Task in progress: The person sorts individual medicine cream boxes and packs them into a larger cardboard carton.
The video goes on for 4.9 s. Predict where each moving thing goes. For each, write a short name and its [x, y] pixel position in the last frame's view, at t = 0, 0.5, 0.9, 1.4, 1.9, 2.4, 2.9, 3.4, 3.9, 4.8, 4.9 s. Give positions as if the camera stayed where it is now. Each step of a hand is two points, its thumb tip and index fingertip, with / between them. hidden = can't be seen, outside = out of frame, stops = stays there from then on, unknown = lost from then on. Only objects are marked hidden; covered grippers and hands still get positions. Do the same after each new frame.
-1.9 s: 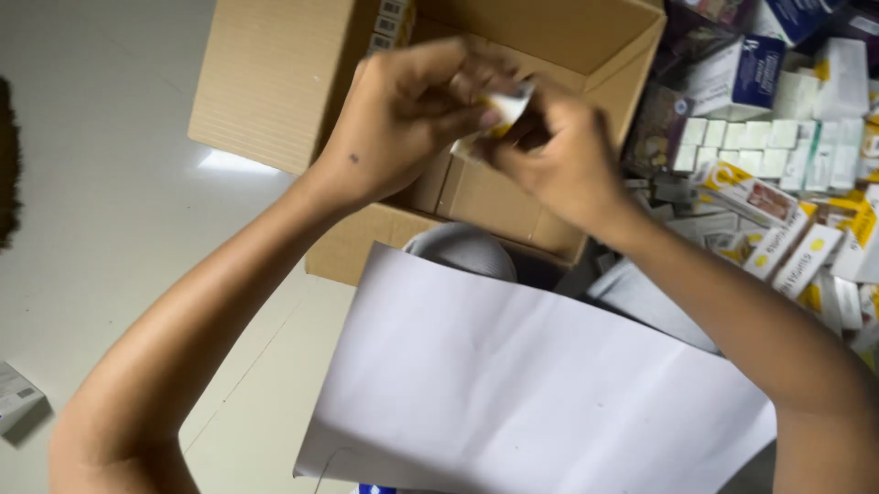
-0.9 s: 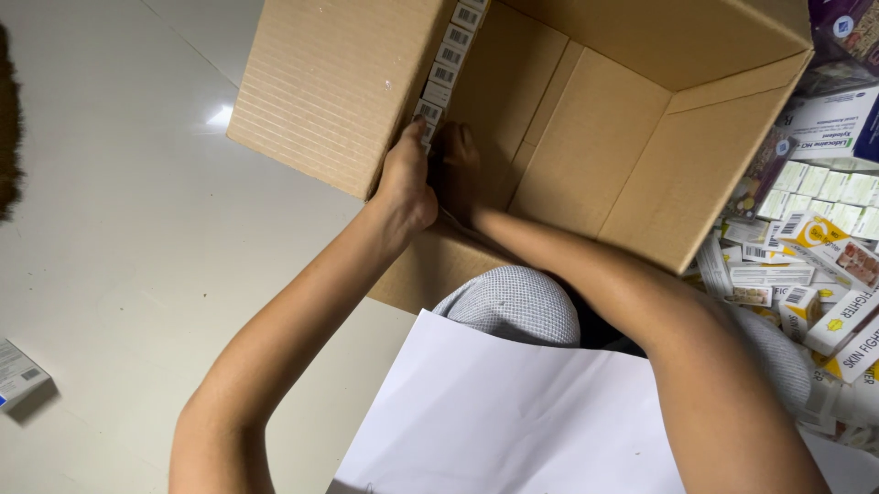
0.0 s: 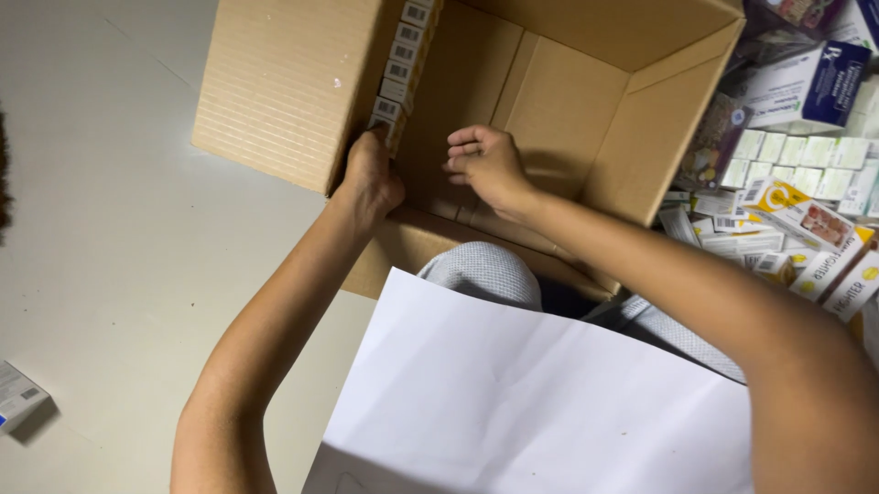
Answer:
yellow and white Skin Fighter box: hidden hidden hidden hidden [865, 341] outside [802, 342] [793, 350] [787, 351] [749, 359] [746, 357]
left hand: [388, 129]/[404, 117] [431, 181]/[439, 163] [605, 387]/[622, 327] [549, 375]/[575, 352] [766, 392]/[789, 368] [838, 390]/[846, 314] [717, 332]/[736, 299] [701, 350]/[722, 311] [701, 356]/[717, 312] [698, 384]/[710, 348] [696, 387]/[709, 347]
right hand: [453, 158]/[450, 138] [796, 220]/[788, 204] outside [834, 331]/[859, 341] [867, 348]/outside outside [828, 365]/[859, 331] [820, 368]/[859, 335] [810, 367]/[844, 334] [769, 358]/[791, 319] [767, 356]/[789, 317]

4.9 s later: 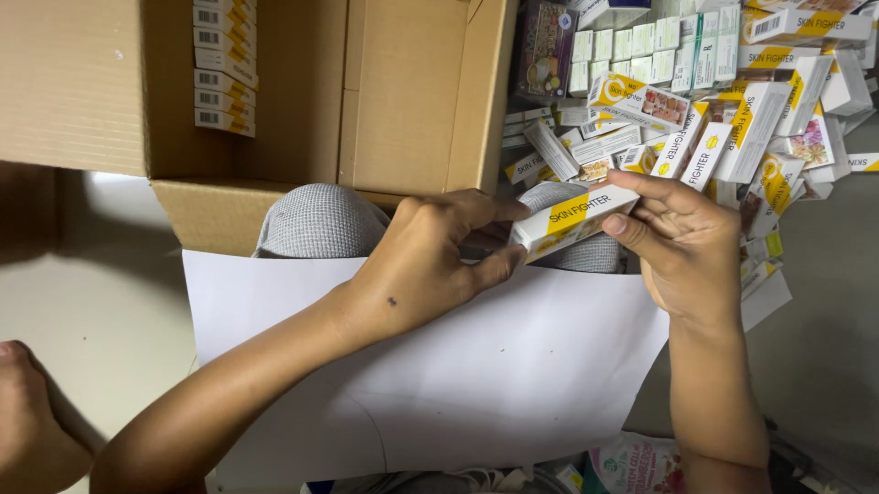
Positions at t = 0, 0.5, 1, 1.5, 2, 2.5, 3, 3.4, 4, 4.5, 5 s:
yellow and white Skin Fighter box: [573, 220] [579, 212] [595, 194] [624, 191] [643, 210] [640, 182] [630, 168] [626, 175] [647, 174] [653, 184] [663, 175]
left hand: [515, 254]/[522, 215] [503, 232]/[515, 186] [527, 186]/[535, 152] [553, 174]/[568, 156] [567, 212]/[590, 174] [581, 164]/[579, 167] [590, 147]/[589, 151] [577, 160]/[582, 157] [597, 198]/[607, 153] [585, 185]/[601, 163] [585, 182]/[611, 138]
right hand: [609, 220]/[615, 176] [624, 223]/[647, 181] [635, 213]/[659, 173] [665, 202]/[675, 176] [691, 224]/[704, 186] [689, 195]/[697, 170] [676, 176]/[677, 149] [675, 183]/[679, 153] [690, 186]/[702, 160] [698, 194]/[706, 167] [700, 190]/[714, 167]

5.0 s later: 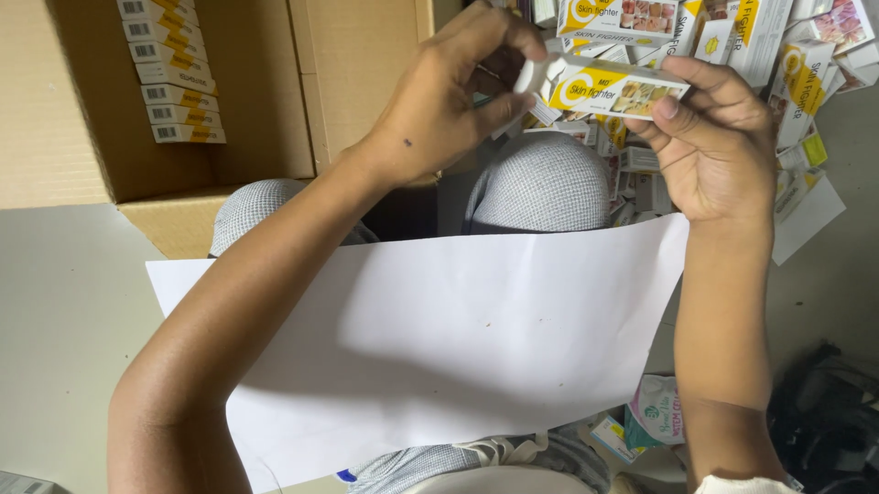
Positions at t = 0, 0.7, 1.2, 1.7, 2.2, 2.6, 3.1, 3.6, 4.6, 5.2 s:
yellow and white Skin Fighter box: [615, 91] [565, 126] [509, 112] [676, 80] [702, 94] [703, 96] [709, 98] [708, 98] [685, 88] [619, 95]
Skin Fighter cream tube: hidden hidden hidden [556, 64] [574, 75] [581, 69] [579, 58] [578, 57] [569, 63] [541, 73]
left hand: [529, 113]/[543, 57] [465, 19]/[525, 61] [467, 4]/[513, 42] [533, 101]/[555, 43] [536, 85]/[530, 51] [535, 76]/[527, 42] [521, 48]/[517, 21] [518, 50]/[514, 21] [520, 72]/[517, 47] [530, 89]/[536, 60]
right hand: [665, 103]/[675, 73] [632, 169]/[662, 144] [582, 145]/[599, 123] [740, 95]/[768, 59] [762, 104]/[770, 71] [761, 106]/[766, 72] [777, 114]/[782, 79] [779, 115]/[785, 83] [747, 108]/[761, 84] [682, 117]/[698, 86]

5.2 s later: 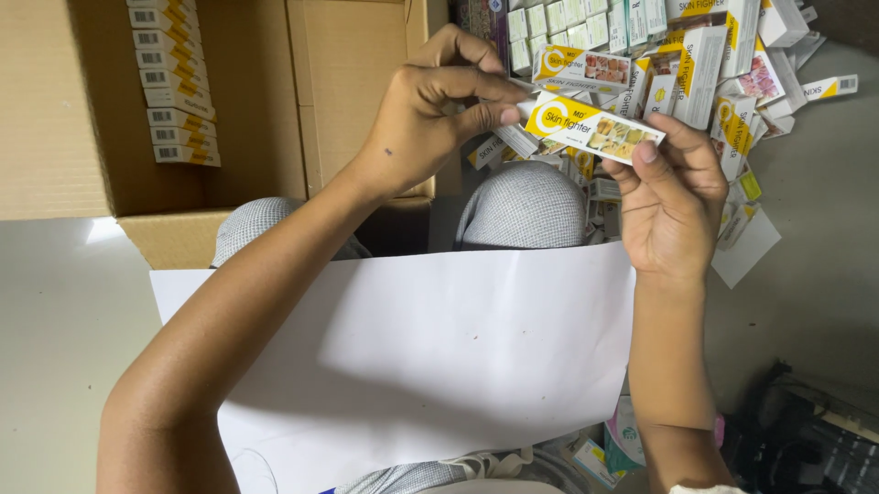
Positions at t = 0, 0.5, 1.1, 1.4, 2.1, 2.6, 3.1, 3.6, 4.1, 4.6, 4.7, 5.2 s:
yellow and white Skin Fighter box: [593, 129] [585, 137] [587, 138] [576, 137] [583, 153] [562, 171] [545, 196] [549, 199] [557, 197] [556, 192] [555, 188] [552, 183]
left hand: [516, 121]/[521, 96] [509, 125]/[516, 104] [506, 117]/[525, 87] [498, 108]/[501, 82] [494, 127]/[502, 105] [488, 149]/[493, 125] [472, 196]/[513, 169] [478, 197]/[512, 176] [486, 188]/[527, 168] [487, 174]/[524, 157] [488, 171]/[523, 157] [485, 163]/[521, 149]
right hand: [647, 149]/[659, 123] [639, 152]/[655, 125] [652, 157]/[663, 131] [645, 174]/[654, 143] [652, 185]/[656, 152] [637, 202]/[640, 175] [617, 219]/[620, 190] [622, 220]/[618, 191] [637, 211]/[626, 183] [632, 207]/[623, 175] [629, 207]/[621, 175] [624, 205]/[620, 174]

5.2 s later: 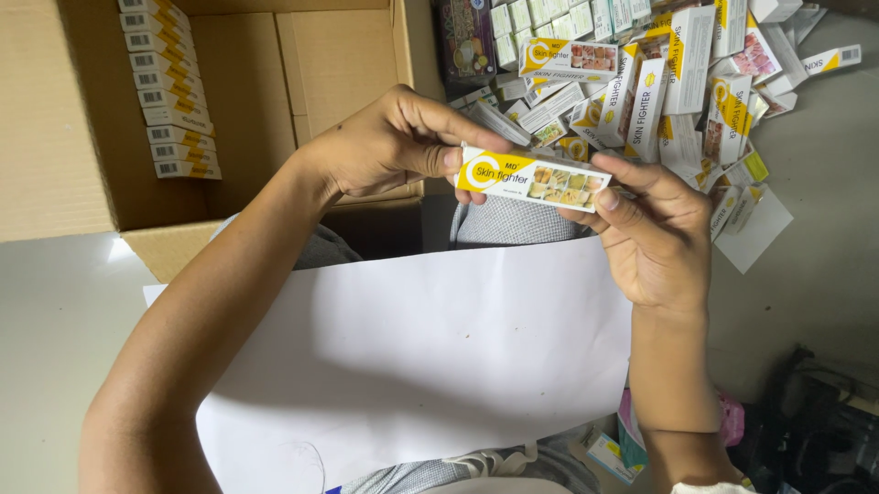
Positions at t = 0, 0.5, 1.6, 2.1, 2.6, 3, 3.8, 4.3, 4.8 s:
yellow and white Skin Fighter box: [533, 178] [494, 116] [196, 185] hidden hidden hidden [197, 198] stops
yellow and white Skin Fighter box: hidden hidden hidden hidden hidden hidden hidden [702, 234] [677, 235]
left hand: [465, 162]/[500, 145] [454, 93]/[462, 58] [139, 156]/[169, 169] [139, 149]/[178, 162] [156, 144]/[190, 160] [192, 173]/[216, 155] [428, 109]/[390, 17] [477, 127]/[466, 102] [600, 166]/[613, 135]
right hand: [609, 195]/[602, 165] [544, 169]/[554, 135] [198, 190]/[193, 169] [201, 177]/[199, 168] [275, 152]/[277, 138] [602, 84]/[591, 75] [709, 165]/[715, 157] [728, 229]/[771, 221] [685, 232]/[698, 223]

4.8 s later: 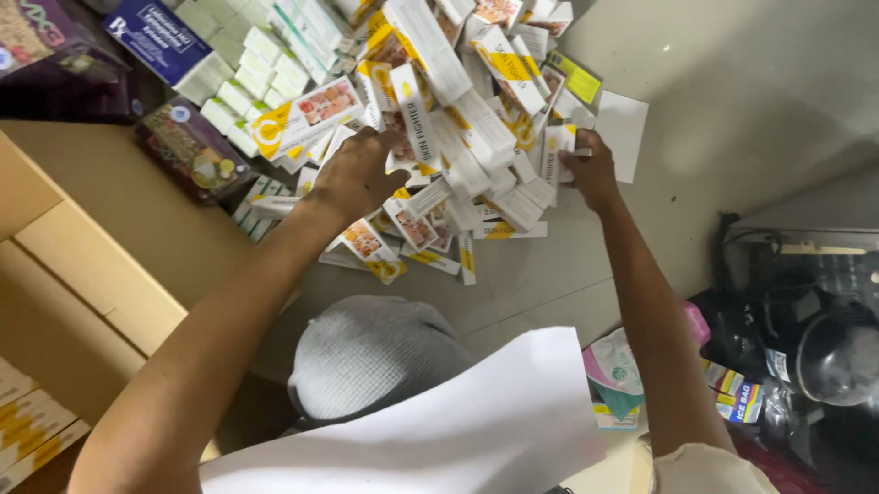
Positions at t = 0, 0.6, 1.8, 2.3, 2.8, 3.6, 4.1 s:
yellow and white Skin Fighter box: hidden [521, 120] [325, 211] [238, 315] [247, 370] [219, 400] [0, 450]
yellow and white Skin Fighter box: [556, 159] hidden hidden [558, 190] stops
large white paper sheet: [426, 432] [426, 432] outside outside stops
left hand: [405, 179]/[401, 136] [374, 362]/[346, 352] [208, 430]/[257, 404] [166, 356]/[178, 315] [183, 431]/[181, 376] [155, 452]/[163, 395] outside
right hand: [559, 154]/[570, 136] [514, 152]/[527, 110] [329, 253]/[318, 178] [276, 327]/[204, 289] [289, 377]/[214, 346] [259, 426]/[185, 378] [96, 424]/[39, 384]

